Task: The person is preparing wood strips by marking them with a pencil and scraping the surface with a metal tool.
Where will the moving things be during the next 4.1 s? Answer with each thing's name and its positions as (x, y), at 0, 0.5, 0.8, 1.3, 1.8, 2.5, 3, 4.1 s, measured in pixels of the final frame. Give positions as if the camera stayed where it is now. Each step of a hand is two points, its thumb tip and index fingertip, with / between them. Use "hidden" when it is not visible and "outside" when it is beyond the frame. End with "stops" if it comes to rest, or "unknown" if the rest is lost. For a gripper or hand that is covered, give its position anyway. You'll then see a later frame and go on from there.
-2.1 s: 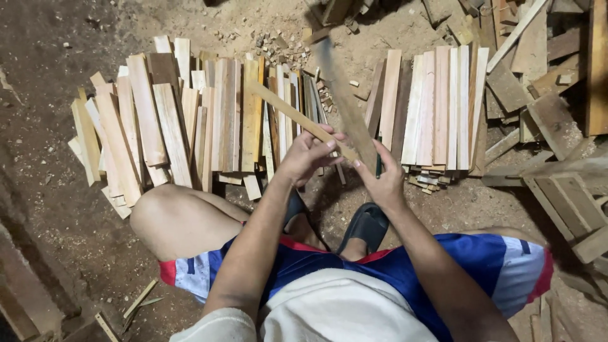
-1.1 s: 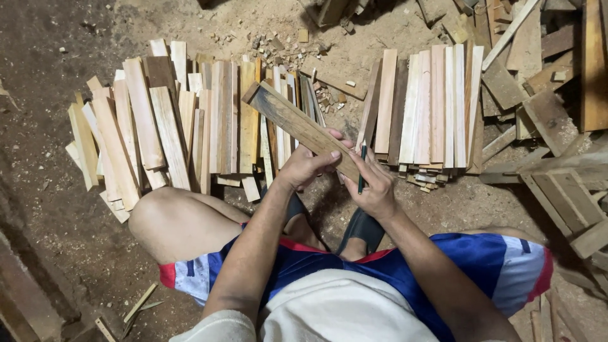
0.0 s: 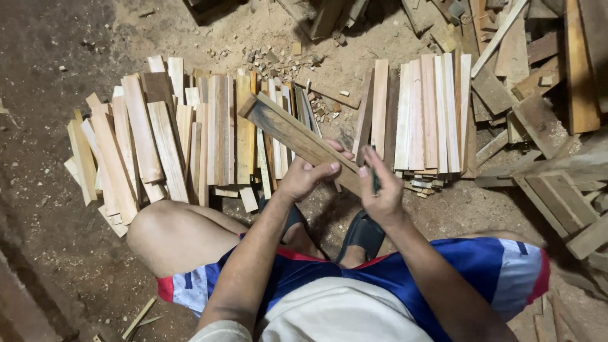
wooden marking guide with end block: (303, 144) (335, 164) (336, 169) (327, 162) (293, 140) (317, 147) (367, 148) (342, 139)
dark green pencil: (372, 173) (380, 155) (373, 156) (367, 156) (407, 178) (379, 183) (459, 148) (392, 158)
tan wood strip: (308, 133) (338, 142) (335, 145) (328, 143) (301, 130) (335, 130) (469, 96) (453, 108)
left hand: (341, 167)/(340, 148) (363, 199)/(367, 189) (365, 206)/(371, 193) (357, 200)/(359, 185) (325, 160)/(324, 139) (340, 168)/(339, 146) (387, 168)/(381, 151) (356, 154)/(352, 146)
right hand: (365, 170)/(366, 149) (370, 133)/(348, 138) (366, 135)/(345, 137) (354, 137)/(338, 140) (394, 161)/(383, 164) (364, 171)/(363, 166) (443, 136)/(458, 134) (375, 154)/(384, 141)

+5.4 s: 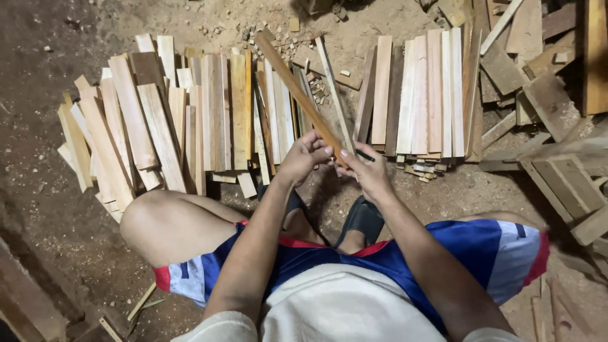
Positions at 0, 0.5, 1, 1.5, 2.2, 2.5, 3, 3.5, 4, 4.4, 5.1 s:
wooden marking guide with end block: (334, 97) (322, 101) (294, 129) (293, 132) (325, 151) (318, 147) (288, 134) (268, 123) (311, 131) (340, 139) (342, 136)
dark green pencil: hidden (369, 160) (358, 160) (358, 162) (352, 139) (374, 158) (391, 165) (400, 162) (379, 164) (404, 143) (377, 129)
light orange wood strip: (302, 100) (288, 121) (299, 120) (298, 122) (325, 132) (323, 134) (295, 123) (276, 112) (333, 110) (401, 84) (387, 78)
left hand: (335, 149)/(332, 139) (319, 139)/(316, 121) (332, 148)/(331, 126) (327, 146)/(326, 128) (350, 186)/(356, 169) (352, 176)/(354, 155) (321, 150)/(320, 128) (295, 133)/(293, 114) (335, 153)/(333, 121) (354, 144)/(346, 135) (354, 142)/(346, 136)
right hand: (342, 152)/(350, 144) (337, 160)/(353, 134) (339, 167)/(346, 149) (337, 168)/(345, 149) (339, 118)/(320, 122) (356, 137)/(344, 149) (376, 148)/(362, 155) (387, 148)/(376, 156) (364, 152)/(358, 148) (390, 133)/(399, 127) (377, 126)/(389, 128)

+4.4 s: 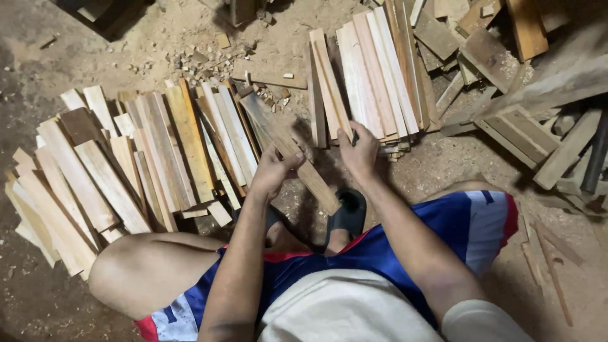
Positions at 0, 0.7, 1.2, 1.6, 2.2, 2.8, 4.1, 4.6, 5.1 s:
wooden marking guide with end block: (290, 152) (293, 147) (269, 131) (272, 128) (284, 124) (300, 98) (251, 157) (262, 163) (256, 163)
dark green pencil: (354, 138) (331, 127) (312, 165) (310, 160) (321, 160) (342, 150) (320, 176) (331, 174) (322, 174)
pale cream wood strip: hidden hidden hidden hidden hidden (235, 145) (246, 148) (255, 151) (255, 151)
left hand: (304, 154)/(296, 146) (306, 150)/(299, 145) (288, 145)/(280, 137) (246, 167)/(237, 168) (252, 167)/(245, 169) (266, 149)/(260, 131) (293, 168)/(287, 145) (308, 182)/(302, 157) (306, 184)/(304, 169)
right hand: (339, 132)/(346, 124) (330, 124)/(343, 123) (291, 175)/(302, 152) (285, 171)/(299, 151) (294, 171)/(308, 152) (308, 161)/(323, 134) (302, 181)/(304, 163) (320, 166)/(312, 144) (295, 158)/(291, 174)

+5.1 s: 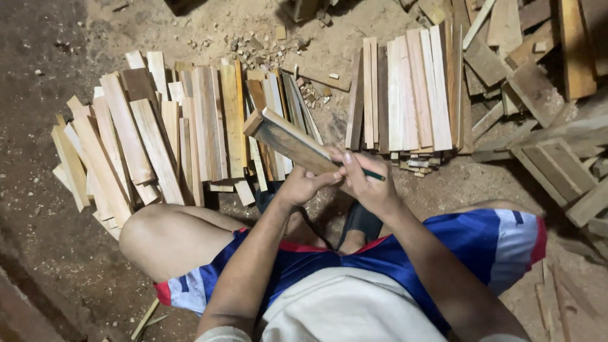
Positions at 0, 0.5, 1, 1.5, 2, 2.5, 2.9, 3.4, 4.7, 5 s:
wooden marking guide with end block: (299, 154) (283, 152) (270, 144) (309, 148) (324, 149) (333, 154) (335, 144) (316, 125) (332, 110) (327, 111)
dark green pencil: (364, 171) (364, 171) (383, 168) (369, 172) (379, 151) (374, 129) (371, 132) (348, 162) (361, 162) (361, 161)
pale cream wood strip: (306, 140) (287, 138) (277, 129) (317, 131) (372, 97) (375, 85) (375, 84) (367, 100) stops
left hand: (342, 181)/(343, 167) (327, 169)/(325, 147) (300, 153)/(295, 132) (337, 170)/(335, 147) (341, 157)/(332, 147) (345, 162)/(340, 151) (348, 152)/(341, 144) (294, 134)/(292, 144) (307, 142)/(307, 128) (306, 144)/(305, 128)
right hand: (342, 152)/(334, 167) (345, 158)/(336, 162) (368, 155)/(356, 160) (354, 160)/(350, 156) (362, 141)/(370, 137) (367, 129)/(378, 121) (366, 123)/(371, 122) (324, 168)/(337, 155) (329, 168)/(347, 148) (331, 165)/(347, 141)

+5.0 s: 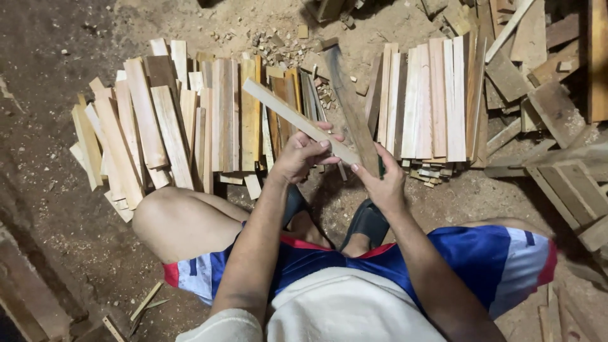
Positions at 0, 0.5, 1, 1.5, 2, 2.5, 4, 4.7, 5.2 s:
wooden marking guide with end block: (352, 109) (309, 137) (306, 139) (329, 150) (321, 149) (291, 132) (370, 126) (384, 121) (339, 113)
dark green pencil: (381, 164) (363, 169) (363, 172) (377, 151) (380, 164) (393, 166) (401, 149) (396, 146) (371, 161)
white wood strip with dark dots: (302, 123) (315, 124) (311, 126) (335, 132) (326, 133) (299, 120) (395, 95) (404, 99) (399, 104)
left hand: (328, 141)/(328, 124) (353, 163)/(350, 136) (347, 157)/(345, 137) (365, 185)/(362, 159) (355, 175)/(356, 156) (325, 146)/(322, 126) (384, 129)/(379, 124) (396, 126)/(395, 122) (351, 121)/(350, 120)
right hand: (349, 166)/(369, 143) (346, 174)/(352, 155) (347, 173)/(353, 157) (370, 134)/(356, 129) (367, 151)/(355, 154) (381, 155)/(371, 160) (384, 140)/(398, 135) (394, 138)/(408, 137) (350, 156)/(365, 144)

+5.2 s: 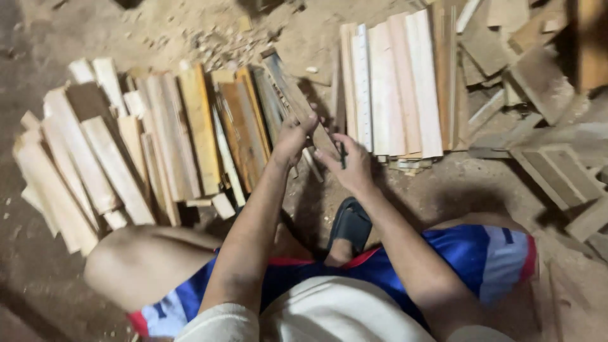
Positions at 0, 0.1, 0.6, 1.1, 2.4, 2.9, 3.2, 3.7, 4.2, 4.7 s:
wooden marking guide with end block: (299, 106) (286, 117) (312, 109) (386, 85) (334, 98) (321, 100) (317, 106) (316, 99) (268, 158) (315, 123)
dark green pencil: (342, 155) (318, 166) (342, 159) hidden (356, 150) (347, 151) (346, 155) (359, 164) (337, 202) (359, 193)
white wood strip with dark dots: (364, 87) (364, 87) (364, 87) (364, 82) (320, 111) (314, 118) stops
pale beige wood strip: hidden hidden hidden hidden hidden (247, 117) (255, 116) (263, 131) (273, 143) (277, 149)
left hand: (314, 114)/(314, 110) (299, 117)/(300, 116) (286, 150)/(274, 153) (371, 139)/(361, 141) (319, 156)/(319, 148) (255, 152)/(248, 151) (267, 151)/(258, 155) (289, 147)/(287, 126) (315, 181)/(311, 153) (258, 144)/(304, 149)
right hand: (319, 153)/(334, 136) (302, 172)/(317, 147) (314, 163)/(334, 146) (368, 138)/(389, 131) (331, 148)/(351, 136) (325, 151)/(345, 137) (323, 157)/(342, 142) (320, 166)/(339, 143) (318, 195)/(327, 177) (329, 186)/(352, 162)

